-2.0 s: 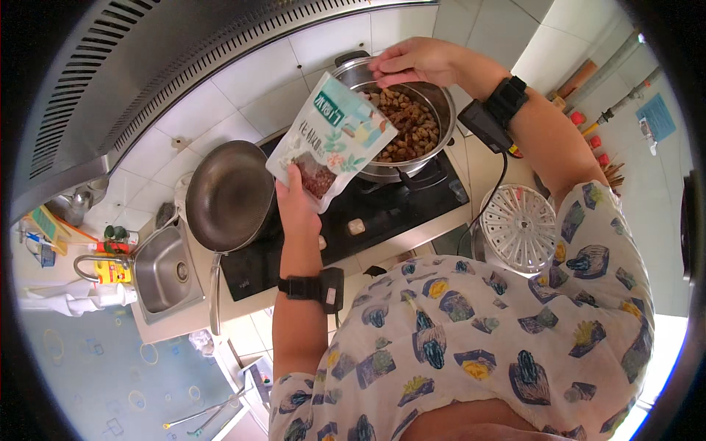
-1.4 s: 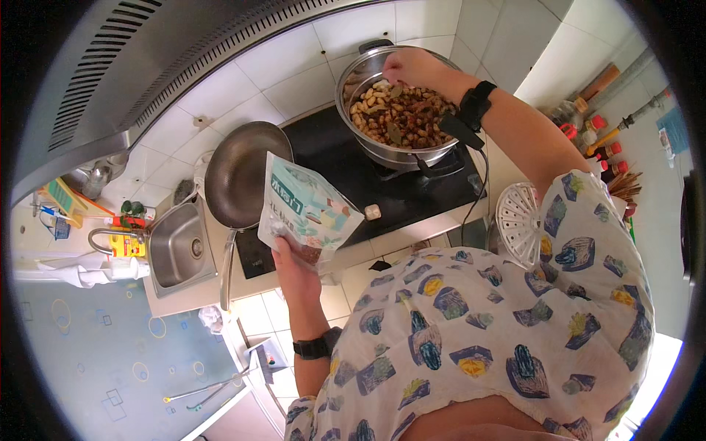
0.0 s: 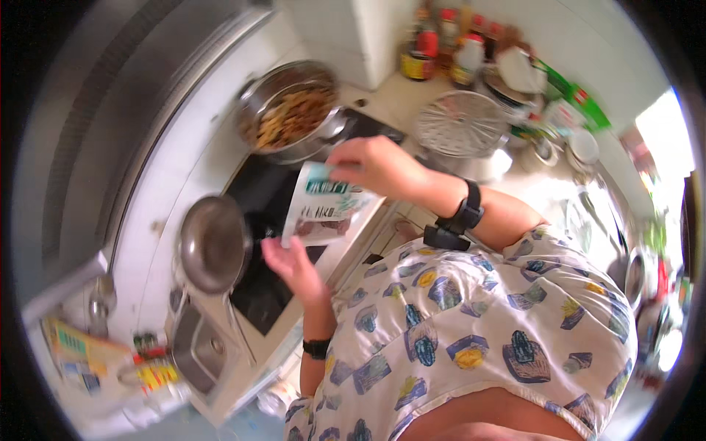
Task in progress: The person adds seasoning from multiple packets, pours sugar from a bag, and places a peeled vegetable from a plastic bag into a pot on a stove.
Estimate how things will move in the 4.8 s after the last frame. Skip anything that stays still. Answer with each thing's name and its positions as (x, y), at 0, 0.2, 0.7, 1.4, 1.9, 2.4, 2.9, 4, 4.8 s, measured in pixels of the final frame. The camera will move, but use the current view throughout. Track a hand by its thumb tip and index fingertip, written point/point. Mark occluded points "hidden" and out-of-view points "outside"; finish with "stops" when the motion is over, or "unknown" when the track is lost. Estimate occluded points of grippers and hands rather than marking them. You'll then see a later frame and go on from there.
white and teal peppercorn packet: (328, 204) (390, 198) (558, 230) (634, 305) (633, 257) (635, 253) (660, 293) hidden hidden
bunch of green and teal seasoning packets: hidden (539, 117) (539, 117) (539, 117) (539, 117) (543, 94) (632, 150) (677, 304) hidden
left hand: (293, 239)/(269, 231) (372, 206)/(366, 193) (515, 213)/(516, 209) (603, 288)/(606, 286) (548, 156)/(557, 127) (546, 95)/(537, 91) (639, 157)/(635, 151) (674, 305)/(674, 301) unknown
right hand: (337, 180)/(332, 168) (405, 194)/(403, 185) (529, 223)/(533, 219) (608, 299)/(612, 298) (627, 276)/(632, 273) (633, 279)/(636, 278) (645, 311)/(648, 309) unknown

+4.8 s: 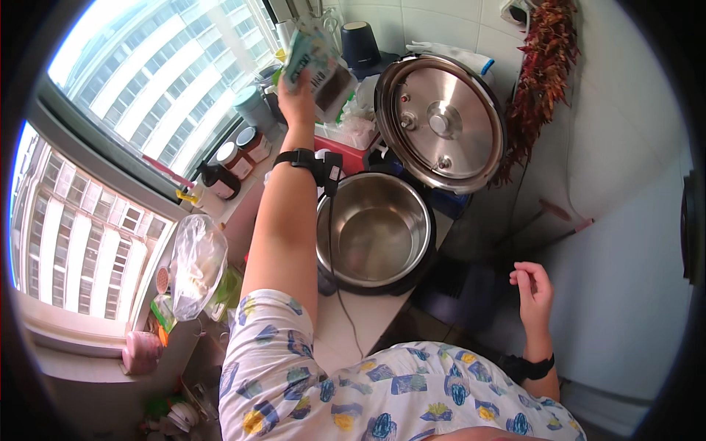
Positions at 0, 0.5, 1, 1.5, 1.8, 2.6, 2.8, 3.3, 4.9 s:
white and teal peppercorn packet: (323, 74) (317, 88) (321, 84) (325, 89) (325, 89) (325, 89) (325, 89) (325, 89) hidden
bunch of green and teal seasoning packets: (293, 61) (277, 86) (284, 81) (283, 91) (283, 91) (283, 91) (283, 91) hidden hidden
green sugar bag: (155, 406) (155, 406) (155, 406) (155, 406) (155, 406) (155, 406) (155, 406) (155, 406) (129, 438)
left hand: (310, 72)/(299, 68) (328, 98)/(287, 117) (328, 111)/(315, 107) (322, 119)/(306, 119) (322, 124)/(312, 118) (300, 142)/(292, 142) (300, 205)/(290, 200) outside outside
right hand: (521, 271)/(517, 266) (507, 246)/(503, 243) (492, 253)/(489, 250) (488, 259)/(485, 255) (485, 267)/(482, 263) (471, 280)/(468, 276) (453, 317)/(447, 318) outside outside/(113, 438)

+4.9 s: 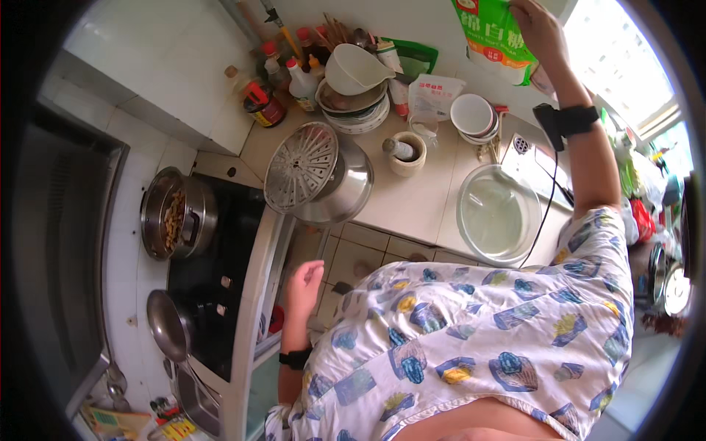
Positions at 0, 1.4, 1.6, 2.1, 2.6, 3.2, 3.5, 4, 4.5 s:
green sugar bag: (494, 35) (416, 198) (416, 200) (419, 203) (423, 202) (427, 212) (431, 218) (260, 184) (179, 175)
left hand: (321, 269)/(321, 264) (422, 201)/(416, 193) (425, 201)/(417, 191) (425, 202)/(419, 207) (411, 191)/(404, 197) (417, 211)/(409, 215) (407, 244)/(391, 232) (213, 260)/(232, 233) (156, 252)/(165, 229)
right hand: (519, 10)/(517, 7) (425, 193)/(421, 196) (428, 192)/(422, 196) (429, 197)/(428, 202) (446, 197)/(448, 202) (402, 255)/(417, 223) (418, 255)/(420, 235) (319, 276)/(306, 192) (179, 248)/(189, 207)

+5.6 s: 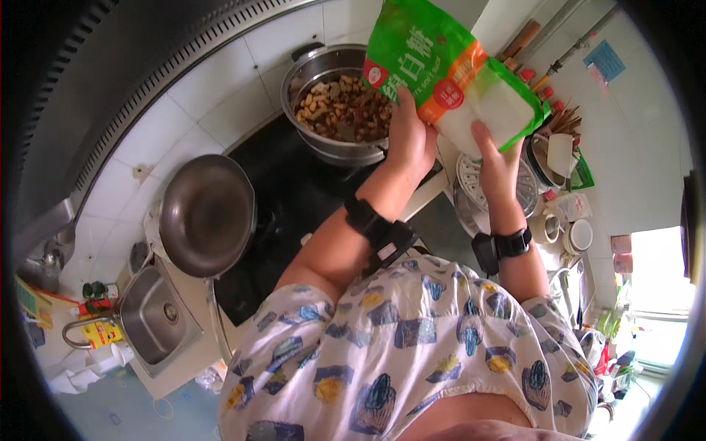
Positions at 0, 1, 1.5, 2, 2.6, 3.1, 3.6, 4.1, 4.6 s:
green sugar bag: (450, 79) (440, 65) (443, 68) (464, 64) (440, 57) (438, 62) (454, 74) (560, 174) (573, 259)
left hand: (406, 89)/(421, 77) (390, 70)/(406, 58) (392, 72)/(413, 61) (413, 57)/(436, 48) (392, 57)/(415, 46) (394, 61)/(416, 51) (412, 67)/(421, 61) (557, 173)/(553, 155) (586, 252)/(585, 237)
right hand: (477, 129)/(500, 107) (469, 112)/(482, 94) (474, 116)/(484, 98) (489, 107)/(501, 92) (467, 100)/(484, 81) (463, 106)/(479, 87) (471, 131)/(478, 116) (532, 220)/(532, 203) (548, 277)/(545, 264)

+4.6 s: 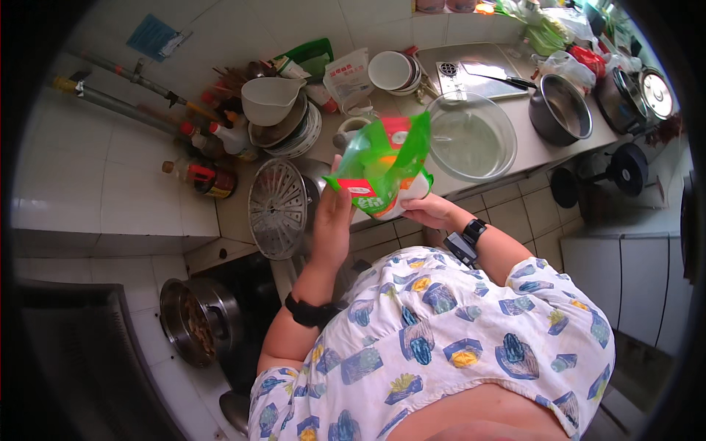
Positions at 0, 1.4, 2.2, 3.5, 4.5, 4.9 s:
green sugar bag: (384, 165) (406, 175) (376, 187) (386, 178) (393, 25) (376, 35)
left hand: (343, 187)/(337, 159) (367, 180)/(364, 176) (365, 177)/(363, 174) (377, 167)/(369, 158) (367, 297)/(355, 293) (373, 289)/(365, 293)
right hand: (403, 201)/(393, 187) (379, 178)/(380, 173) (389, 168)/(389, 162) (405, 155)/(398, 149) outside (398, 17)/(393, 5)

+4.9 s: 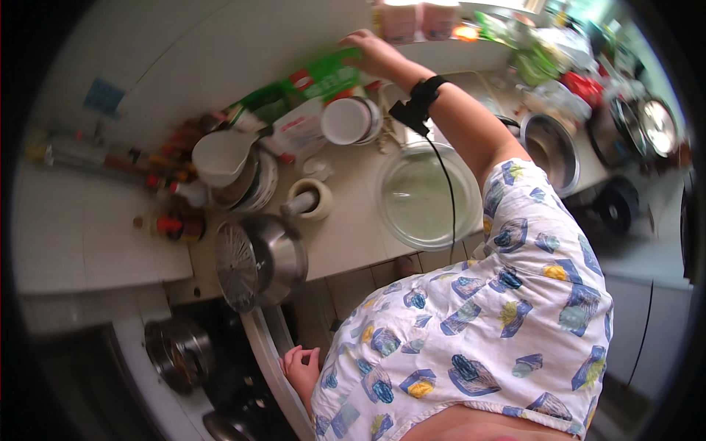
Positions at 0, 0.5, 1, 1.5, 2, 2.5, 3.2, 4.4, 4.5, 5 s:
clear plastic bag with peeled ginger: (565, 46) (565, 46) (565, 46) (558, 35) (562, 41) (599, 155) (532, 317) (555, 316) (536, 339) (545, 365)
left hand: (318, 350)/(311, 352) (349, 282)/(348, 270) (458, 219)/(459, 208) (518, 226)/(514, 216) (525, 249)/(521, 239) (571, 206)/(554, 180) (476, 312)/(491, 291) (493, 329)/(485, 312) (495, 342)/(476, 333) (505, 371)/(511, 368)
right hand: (350, 60)/(346, 44) (573, 223)/(568, 220) (597, 76)/(595, 74) (544, 44)/(546, 32) (547, 58)/(551, 47) (584, 178)/(591, 132) (549, 319)/(541, 318) (563, 332)/(554, 306) (546, 336)/(541, 309) (559, 356)/(552, 361)

